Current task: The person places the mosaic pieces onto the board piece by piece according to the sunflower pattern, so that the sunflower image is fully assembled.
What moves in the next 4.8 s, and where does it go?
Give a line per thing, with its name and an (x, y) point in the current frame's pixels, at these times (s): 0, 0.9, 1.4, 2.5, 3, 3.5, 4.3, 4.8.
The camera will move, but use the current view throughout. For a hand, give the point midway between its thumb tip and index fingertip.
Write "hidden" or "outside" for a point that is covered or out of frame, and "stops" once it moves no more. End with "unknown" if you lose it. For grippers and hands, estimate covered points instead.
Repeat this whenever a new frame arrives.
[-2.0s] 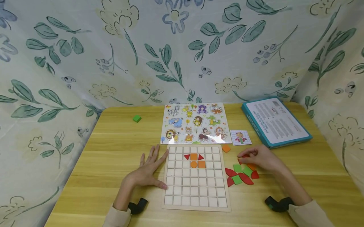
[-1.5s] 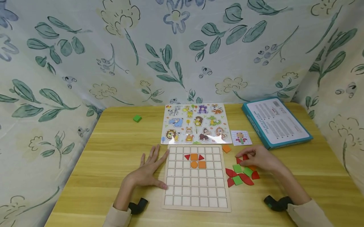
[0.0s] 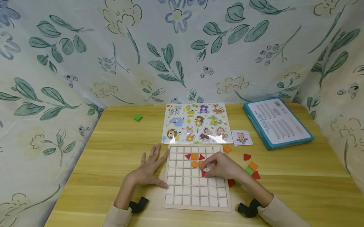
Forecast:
orange square tile: (227, 149) (227, 149) (227, 149) (227, 149) (228, 151) (229, 152) (199, 171) (195, 172)
right hand: (206, 174) (204, 173) (206, 170) (232, 150) (232, 151) (233, 153) (202, 173) (199, 174)

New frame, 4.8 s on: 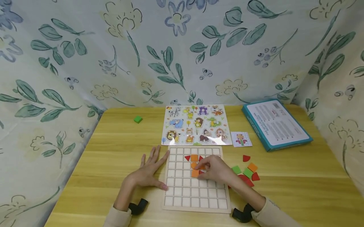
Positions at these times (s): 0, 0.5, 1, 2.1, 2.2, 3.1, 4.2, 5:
red triangle tile: (234, 176) (234, 176) (234, 176) (234, 176) (234, 176) (234, 176) (235, 167) (234, 165)
green square tile: (237, 170) (237, 170) (237, 170) (237, 170) (237, 170) (237, 168) (241, 164) (241, 163)
right hand: (198, 175) (197, 176) (208, 171) (247, 158) (247, 158) (235, 171) (239, 168) (238, 165)

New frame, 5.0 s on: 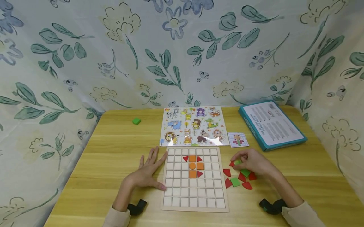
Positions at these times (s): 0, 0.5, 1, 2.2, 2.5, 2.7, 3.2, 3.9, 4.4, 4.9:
red triangle tile: (231, 165) (200, 169) (186, 175) stops
orange square tile: (249, 167) (249, 167) (249, 167) (249, 167) (249, 167) (249, 167) (248, 166) (246, 166) (242, 166) (240, 164)
right hand: (235, 165) (204, 171) (189, 177) (220, 164) (240, 163) (249, 163) (250, 164) (250, 166) (248, 165) (243, 164)

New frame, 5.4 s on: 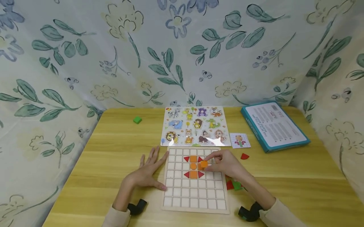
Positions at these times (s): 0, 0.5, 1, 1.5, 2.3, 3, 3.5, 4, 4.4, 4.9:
orange square tile: (204, 165) (189, 166) (186, 166) stops
right hand: (208, 166) (191, 169) (189, 168) (188, 168) (221, 161) (249, 163) (242, 165) (237, 169) stops

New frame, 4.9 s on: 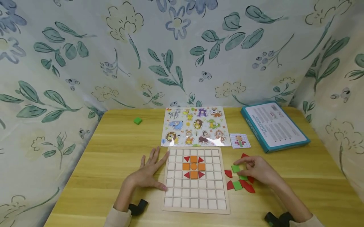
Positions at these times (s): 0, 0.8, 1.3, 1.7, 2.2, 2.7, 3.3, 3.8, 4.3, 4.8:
green square tile: (235, 169) (237, 169) (205, 180) (195, 184) stops
right hand: (239, 170) (241, 171) (208, 181) (198, 187) (196, 187) (195, 185) (195, 185) (213, 179) (239, 168) (247, 159)

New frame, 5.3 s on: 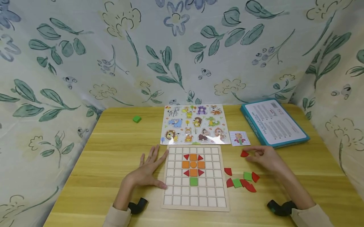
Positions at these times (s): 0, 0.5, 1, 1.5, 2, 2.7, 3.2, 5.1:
red quarter-circle tile: (245, 154) (243, 155) (240, 155) (240, 155) (241, 157) (241, 164) (239, 163) (209, 175)
right hand: (248, 153) (248, 154) (245, 154) (241, 156) (243, 158) (246, 164) (242, 163) (212, 175)

